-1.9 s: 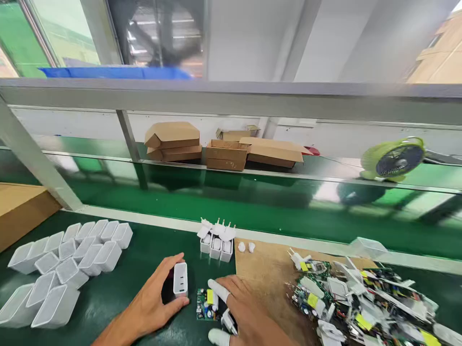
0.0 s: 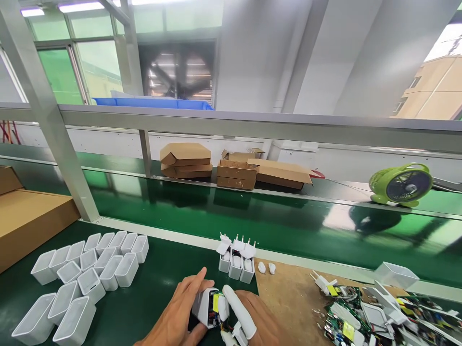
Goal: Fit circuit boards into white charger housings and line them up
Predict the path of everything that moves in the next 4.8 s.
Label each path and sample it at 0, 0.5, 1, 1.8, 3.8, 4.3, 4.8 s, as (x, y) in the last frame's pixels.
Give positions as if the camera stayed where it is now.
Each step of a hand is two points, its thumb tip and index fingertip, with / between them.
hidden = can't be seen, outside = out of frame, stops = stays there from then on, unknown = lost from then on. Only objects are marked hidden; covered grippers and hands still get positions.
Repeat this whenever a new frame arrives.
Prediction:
white charger housing: (205, 308) (209, 310) (221, 310) (217, 318) (228, 313) (222, 310) (217, 262)
green circuit board with plug: (217, 308) (222, 310) (224, 308) (220, 321) hidden hidden hidden
left hand: (200, 316)/(204, 269) (205, 319)/(206, 272) (208, 332)/(212, 276) (210, 306)/(208, 279) unknown
right hand: (239, 323)/(222, 285) (242, 332)/(225, 286) (241, 321)/(232, 292) (229, 333)/(214, 316) (235, 332)/(229, 303) outside/(224, 313) (253, 308)/(246, 276)

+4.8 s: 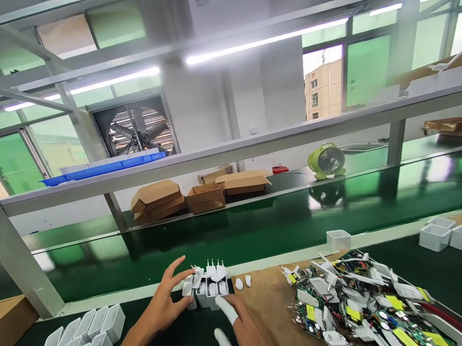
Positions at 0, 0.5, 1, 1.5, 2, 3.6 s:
left hand: (190, 295)/(195, 273) (202, 298)/(206, 280) (204, 300)/(203, 287) (201, 303)/(202, 290) (205, 295)/(206, 288) (196, 294)/(188, 259)
right hand: (229, 327)/(217, 296) (228, 292)/(212, 287) (223, 296)/(212, 289) (224, 298)/(215, 287) (231, 305)/(214, 290) (211, 283)/(208, 264)

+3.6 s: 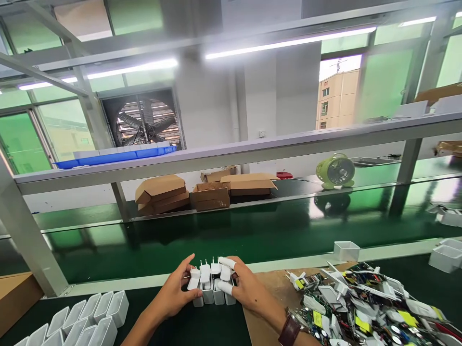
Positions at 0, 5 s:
left hand: (203, 291)/(194, 255) outside/(191, 329)
right hand: (218, 281)/(215, 262) outside

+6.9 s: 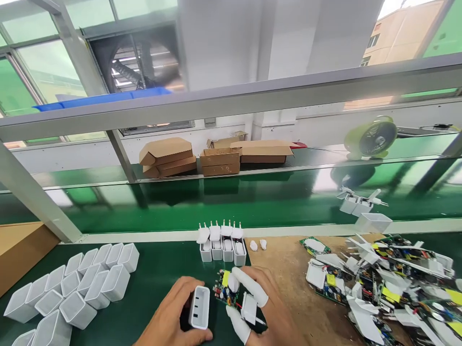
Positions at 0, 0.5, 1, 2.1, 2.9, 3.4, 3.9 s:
white charger housing: (199, 308) (200, 308) (202, 310) (201, 309) (211, 311) (214, 315) (214, 315)
green circuit board with plug: (229, 287) (215, 307) (213, 308) (212, 308) hidden hidden hidden
left hand: (208, 334)/(207, 291) (200, 312)/(206, 281) (198, 312)/(207, 283) (199, 313)/(208, 281) (204, 303)/(209, 282) (203, 305)/(208, 285) (203, 304)/(203, 280)
right hand: (243, 302)/(233, 272) (232, 324)/(213, 295) (238, 332)/(212, 294) (238, 335)/(213, 291) (236, 321)/(210, 305) (225, 325)/(211, 310) (224, 322)/(207, 310)

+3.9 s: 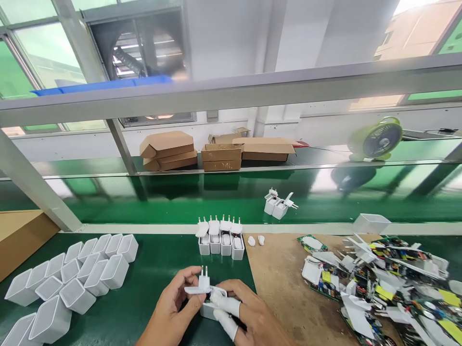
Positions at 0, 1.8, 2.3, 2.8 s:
white charger housing: (211, 306) (199, 247) (200, 245) (201, 244)
pair of white chargers: (276, 206) (276, 206) (219, 204) (157, 206)
left hand: (201, 294)/(201, 271) (199, 259)/(196, 236) unknown
right hand: (220, 312)/(205, 300) (268, 230)/(253, 206) (233, 207)/(233, 202) (228, 195)/(223, 186)

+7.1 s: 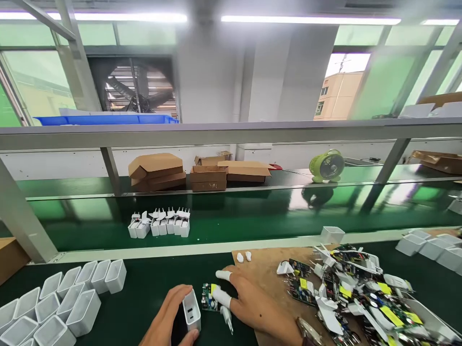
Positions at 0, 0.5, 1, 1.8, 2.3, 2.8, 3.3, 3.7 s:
white charger housing: (191, 310) (193, 306) (185, 307) (192, 312) (194, 315) (196, 317) (201, 309) (200, 310)
green circuit board with plug: (212, 297) (213, 293) (223, 280) (206, 308) (206, 308) (207, 310) hidden hidden
left hand: (187, 325)/(191, 290) (194, 324)/(192, 280) (190, 316)/(178, 272) (188, 318)/(197, 279) (187, 318)/(201, 284) (196, 324)/(205, 287) (202, 317)/(203, 299) (201, 322)/(197, 280)
right hand: (213, 294)/(213, 285) (231, 309)/(215, 282) (234, 293)/(224, 271) (223, 338)/(208, 287) (223, 334)/(207, 284) (222, 334)/(204, 291) (219, 319)/(201, 303) (218, 319)/(198, 313)

